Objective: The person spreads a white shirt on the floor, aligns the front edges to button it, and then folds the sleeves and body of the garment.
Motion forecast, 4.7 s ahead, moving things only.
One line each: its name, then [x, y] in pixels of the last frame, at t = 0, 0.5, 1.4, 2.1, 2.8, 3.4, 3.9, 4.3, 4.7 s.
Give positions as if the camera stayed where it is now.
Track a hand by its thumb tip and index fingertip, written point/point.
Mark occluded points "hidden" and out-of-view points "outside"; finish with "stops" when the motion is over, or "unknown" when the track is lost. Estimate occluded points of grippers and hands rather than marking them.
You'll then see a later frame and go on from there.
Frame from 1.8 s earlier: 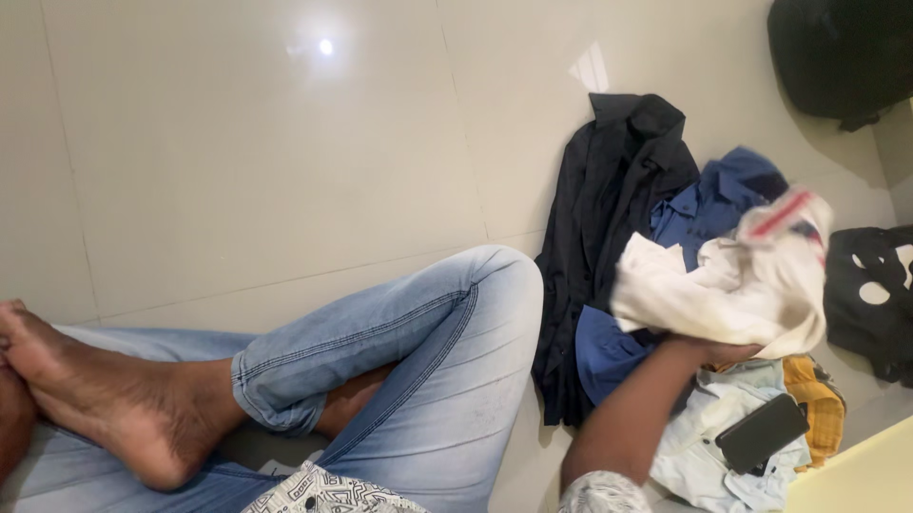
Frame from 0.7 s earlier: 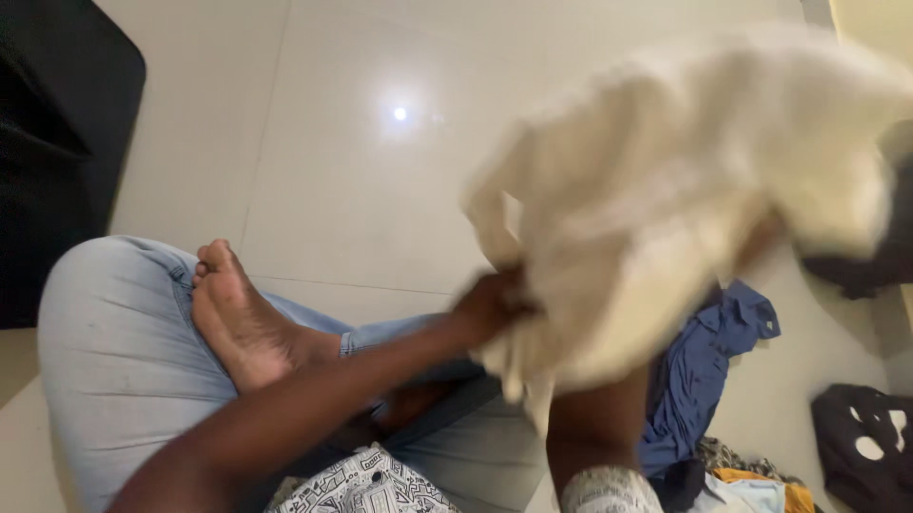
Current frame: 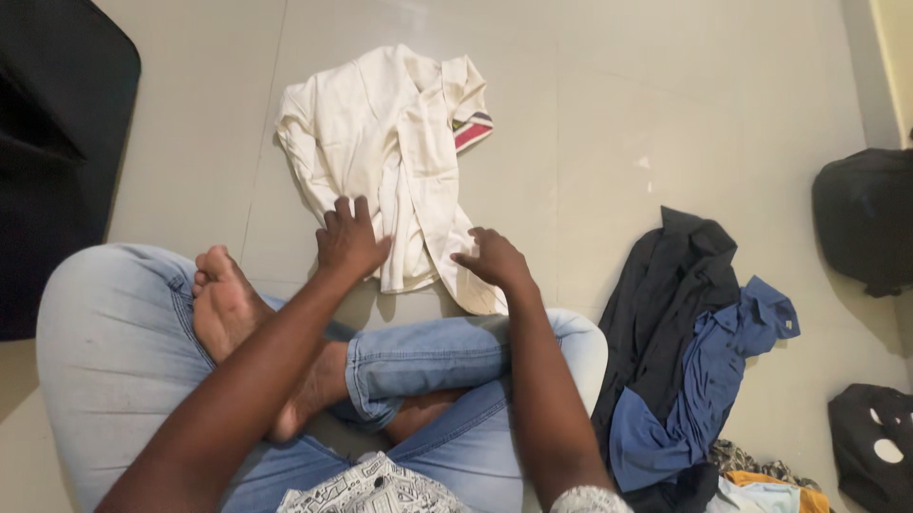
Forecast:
white shirt with red trim: [388, 164] [392, 160] [396, 160] [410, 175] [401, 172] [409, 176] [410, 178] [393, 181] [394, 184]
left hand: [390, 242]/[360, 200] [391, 229]/[371, 205] [389, 206]/[376, 192] [360, 177]/[359, 157] [382, 222]/[360, 190] [403, 246]/[400, 205] [375, 177]/[369, 168] [344, 159]/[340, 152] [325, 145]/[336, 137]
right hand: [452, 251]/[472, 231] [436, 214]/[446, 193] [412, 227]/[432, 215] [464, 211]/[477, 209] [490, 204]/[511, 197] [493, 195]/[486, 188] [373, 249]/[364, 219] [446, 232]/[468, 206] [474, 204]/[487, 192]

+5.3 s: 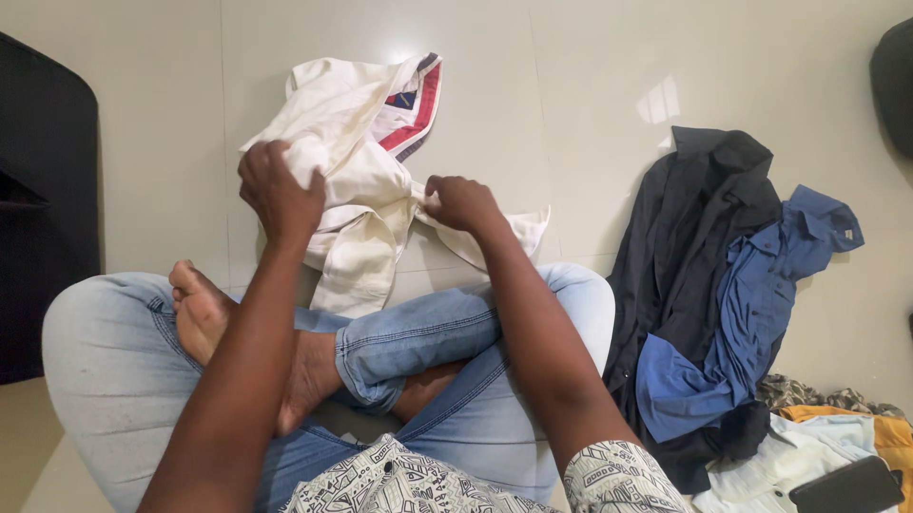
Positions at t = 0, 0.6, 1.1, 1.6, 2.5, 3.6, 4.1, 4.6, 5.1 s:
white shirt with red trim: [357, 171] [360, 169] [343, 153] [375, 164] [356, 172] [395, 179] [398, 175] [396, 151] [393, 136]
left hand: [321, 173]/[286, 143] [365, 175]/[349, 149] [416, 126]/[409, 117] outside [253, 151]/[254, 145] [324, 168]/[313, 164] [300, 97]/[305, 70] [363, 62]/[353, 35] [347, 206]/[332, 142]
right hand: [429, 209]/[433, 194] [429, 215]/[436, 202] [408, 237]/[417, 234] [410, 223]/[421, 208] [478, 131]/[469, 131] [432, 187]/[435, 168] [416, 206]/[414, 180] [414, 197]/[414, 173] [413, 217]/[433, 188]

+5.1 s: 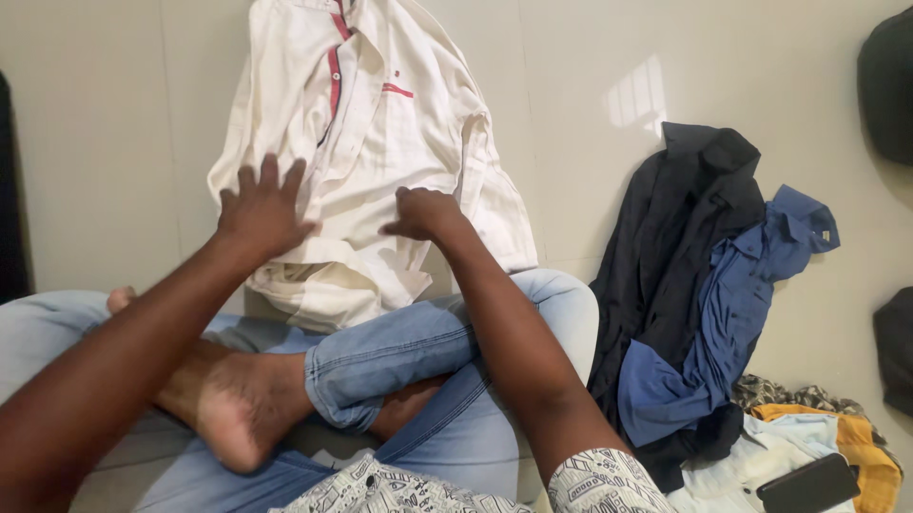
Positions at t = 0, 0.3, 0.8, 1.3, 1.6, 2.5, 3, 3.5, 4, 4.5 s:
left hand: [317, 224]/[298, 157] [319, 239]/[296, 146] [328, 253]/[291, 166] [324, 246]/[290, 161] [302, 224]/[241, 196] [282, 221]/[225, 203] [261, 190]/[218, 162] [339, 252]/[297, 175] [314, 242]/[275, 176] [331, 217]/[303, 178]
right hand: [388, 233]/[408, 203] [420, 238]/[429, 195] [469, 199]/[499, 169] [489, 173]/[506, 161] [431, 238]/[450, 193] [415, 222]/[431, 176] [423, 229]/[433, 169] [410, 255]/[411, 180] [431, 200]/[444, 169] [435, 185]/[451, 163]

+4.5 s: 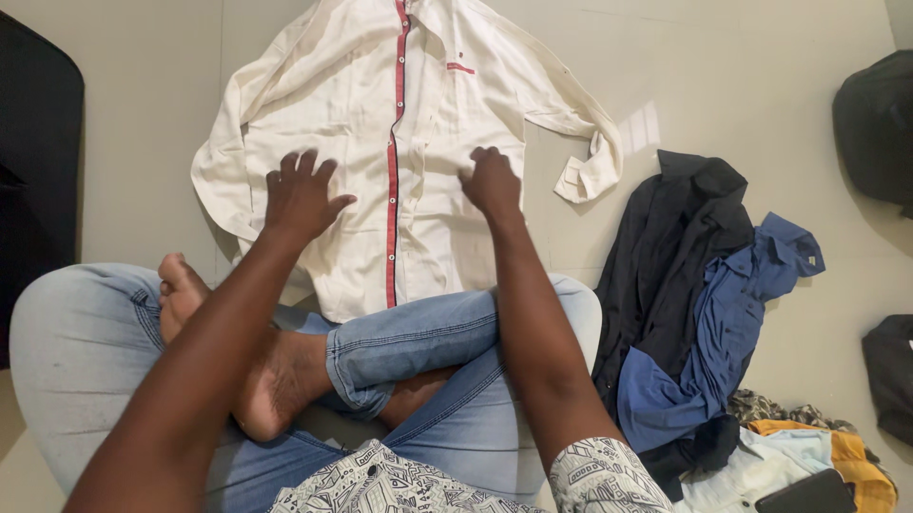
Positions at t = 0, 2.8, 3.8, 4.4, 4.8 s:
right hand: [458, 177]/[474, 157] [429, 182]/[431, 154] [482, 125]/[501, 90] [527, 215]/[537, 220] [530, 224]/[535, 219]

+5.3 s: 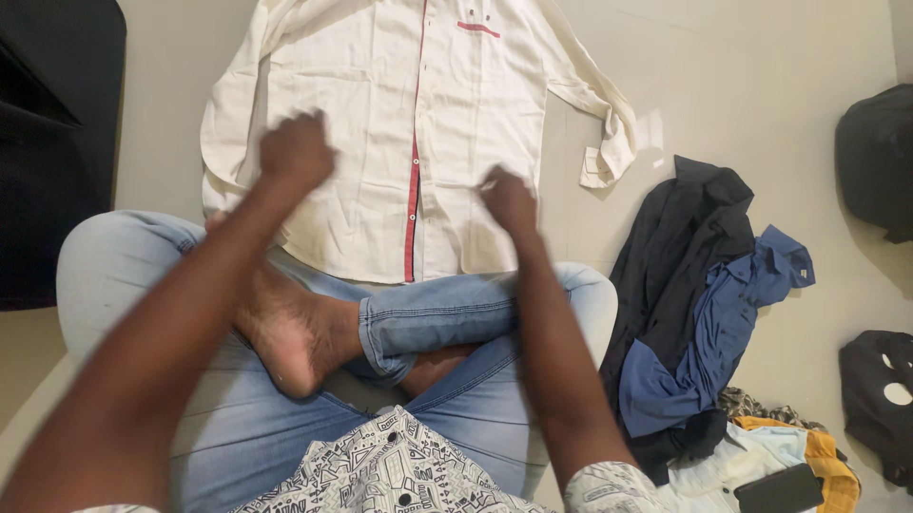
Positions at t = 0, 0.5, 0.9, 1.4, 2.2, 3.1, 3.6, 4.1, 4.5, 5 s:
white shirt with red trim: [415, 114] [407, 113] [401, 111] [406, 111] [401, 107] [402, 115] stops
left hand: [338, 159]/[316, 135] [400, 215]/[396, 208] [402, 221]/[396, 202] [403, 224]/[394, 208] [381, 229]/[374, 210] [398, 222]/[396, 219] [401, 223]/[396, 223] [394, 221]/[388, 222] stops
right hand: [485, 188]/[491, 185] [436, 199]/[443, 178] [421, 229]/[432, 204] [417, 255]/[423, 255] [451, 203]/[464, 211] [408, 224]/[417, 225] [414, 225]/[419, 229] [409, 217]/[415, 216] [408, 217]/[417, 210] [401, 221]/[398, 224]

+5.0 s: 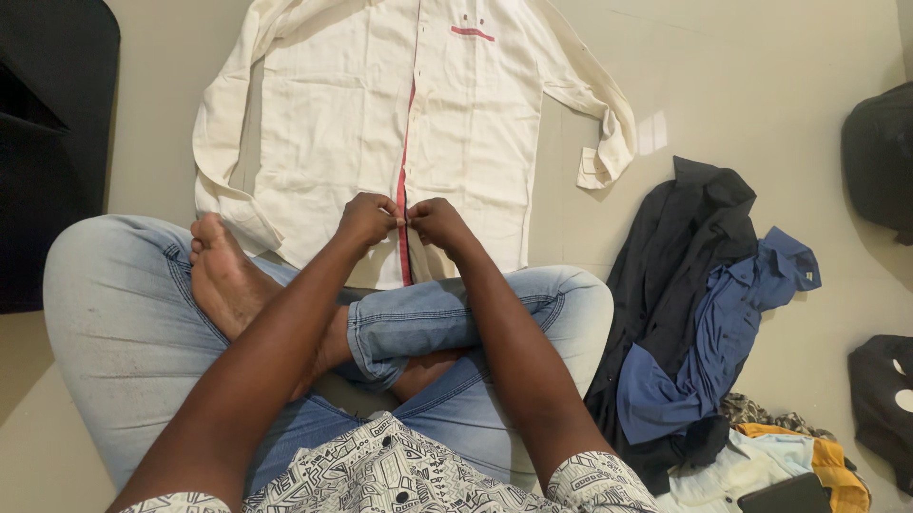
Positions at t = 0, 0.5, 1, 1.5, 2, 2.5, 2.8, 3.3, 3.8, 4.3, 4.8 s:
right hand: [410, 222]/[406, 225] [422, 225]/[423, 225] [422, 226]/[424, 225] [416, 222]/[417, 211] stops

